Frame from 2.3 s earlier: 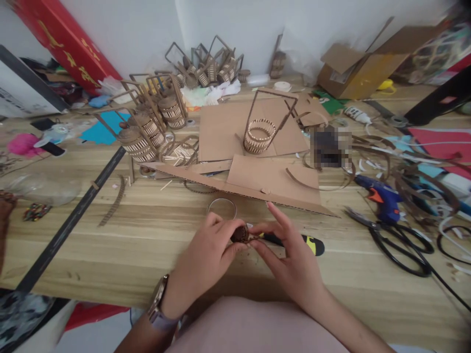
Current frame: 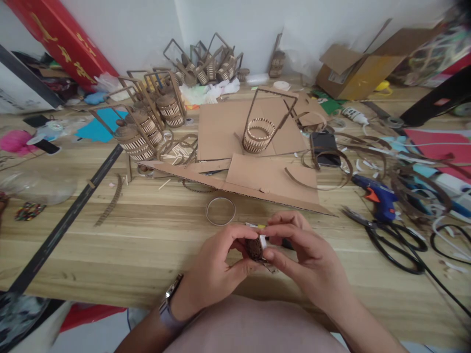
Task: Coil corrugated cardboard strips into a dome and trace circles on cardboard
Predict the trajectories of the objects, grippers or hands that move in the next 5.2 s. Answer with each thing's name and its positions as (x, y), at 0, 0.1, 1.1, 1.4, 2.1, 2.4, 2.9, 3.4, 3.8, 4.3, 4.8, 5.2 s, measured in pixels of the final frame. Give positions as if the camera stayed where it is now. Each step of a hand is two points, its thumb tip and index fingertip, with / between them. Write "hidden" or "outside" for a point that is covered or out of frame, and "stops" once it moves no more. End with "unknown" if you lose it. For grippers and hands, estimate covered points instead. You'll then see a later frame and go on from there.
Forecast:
coiled corrugated cardboard disc: (255, 247) (255, 248) (261, 251) (261, 256) (261, 264) (256, 242) (258, 240) (259, 240) (262, 238) (264, 238) (261, 238) (259, 237)
small white tape piece: (263, 241) (263, 242) (270, 249) (269, 255) (268, 261) (262, 237) (262, 233) stops
left hand: (263, 262)/(256, 238) (262, 264)/(256, 244) (271, 276)/(265, 252) (264, 253)/(254, 247) (271, 269)/(260, 244) (262, 241)/(260, 231) (261, 238)/(261, 227) (265, 238)/(262, 228) (264, 237)/(263, 224) (263, 235)/(265, 224) (263, 236)/(260, 223) (260, 234)/(260, 222)
right hand: (262, 246)/(259, 235) (263, 245)/(259, 219) (270, 252)/(258, 238) (268, 257)/(257, 245) (258, 273)/(255, 269) (265, 242)/(265, 239) (271, 238)/(263, 242) (273, 238)/(266, 244) (279, 235)/(270, 238) (280, 236)/(276, 245) (270, 231)/(271, 238) (267, 238)/(265, 238)

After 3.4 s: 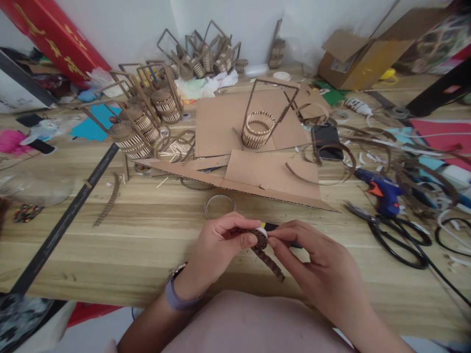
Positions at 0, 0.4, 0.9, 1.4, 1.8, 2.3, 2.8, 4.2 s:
right hand: (274, 237)/(266, 244) (279, 235)/(270, 238) (281, 235)/(277, 244) (270, 230)/(271, 237) (267, 237)/(265, 237) (272, 233)/(267, 237) (271, 235)/(266, 239) (280, 242)/(275, 252)

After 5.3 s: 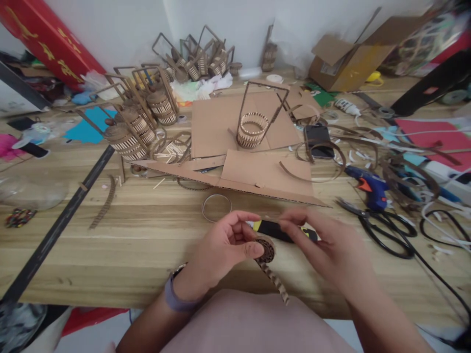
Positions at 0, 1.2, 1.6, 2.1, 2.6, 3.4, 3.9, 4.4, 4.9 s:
coiled corrugated cardboard disc: (265, 251) (249, 229) (259, 241) (265, 255) (262, 250) (248, 240) (216, 244) (235, 244) (243, 245)
left hand: (269, 249)/(259, 221) (254, 224)/(250, 211) (262, 240)/(259, 219) (265, 255)/(266, 228) (267, 249)/(256, 232) (250, 249)/(255, 237) (215, 245)/(218, 245) (232, 243)/(236, 246) (241, 243)/(244, 246)
right hand: (286, 219)/(280, 226) (280, 255)/(271, 268) (284, 240)/(274, 248) (269, 247)/(283, 258) (272, 263)/(256, 228) (256, 245)/(256, 252) (247, 216)/(247, 223) (278, 200)/(276, 206) (320, 194)/(315, 200)

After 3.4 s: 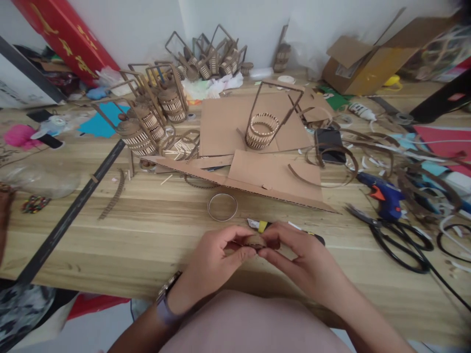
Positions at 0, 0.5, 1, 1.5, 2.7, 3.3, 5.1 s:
coiled corrugated cardboard disc: (255, 241) (221, 242) (239, 244) (247, 246) (246, 223) (255, 218) (247, 76)
large folded cardboard sheet: (252, 177) (252, 177) (252, 177) (250, 179) (256, 178) (258, 174) (272, 102)
open cardboard basket with handle: (261, 131) (261, 131) (261, 131) (261, 131) (261, 131) (261, 131) (298, 170)
left hand: (256, 250)/(261, 239) (219, 244)/(223, 244) (237, 243)/(241, 246) (246, 244)/(248, 247) (246, 217)/(245, 220) (249, 219)/(256, 220) (247, 74)/(249, 74)
right hand: (262, 247)/(262, 254) (253, 217)/(252, 224) (286, 203)/(283, 209) (329, 199)/(324, 205) (317, 212)/(290, 191) (297, 116)/(295, 107) (349, 114)/(334, 132)

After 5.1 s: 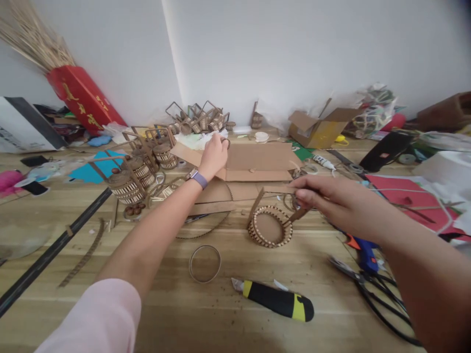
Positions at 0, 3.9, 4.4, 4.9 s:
coiled corrugated cardboard disc: (225, 143) hidden hidden (227, 321)
large folded cardboard sheet: (247, 162) (236, 168) stops
open cardboard basket with handle: (270, 227) (257, 225) stops
long corrugated cardboard strip: hidden outside (313, 318) (320, 304)
right hand: (294, 188)/(291, 196) (205, 251)/(173, 253) unknown

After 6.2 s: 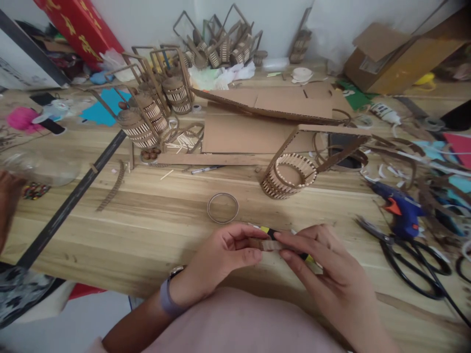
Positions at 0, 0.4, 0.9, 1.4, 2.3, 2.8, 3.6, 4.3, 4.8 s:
coiled corrugated cardboard disc: (254, 245) (254, 250) (255, 253) (258, 258) (264, 263) (262, 272) (265, 279) (262, 269) (261, 273)
long corrugated cardboard strip: (386, 295) (389, 304) (392, 309) (396, 312) (394, 302) (389, 293) (390, 293) (388, 292) (367, 262)
left hand: (269, 255)/(268, 237) (270, 263)/(269, 242) (267, 262)/(269, 242) (273, 262)/(265, 248) (266, 271)/(266, 237) (269, 289)/(262, 242) (261, 305)/(265, 243) (267, 299)/(268, 239) (268, 305)/(267, 244)
right hand: (286, 248)/(273, 237) (282, 251)/(271, 242) (282, 254)/(270, 244) (281, 260)/(269, 250) (283, 268)/(273, 258) (279, 272)/(263, 265) (282, 277)/(262, 268) (283, 269)/(265, 266) (279, 272)/(266, 271)

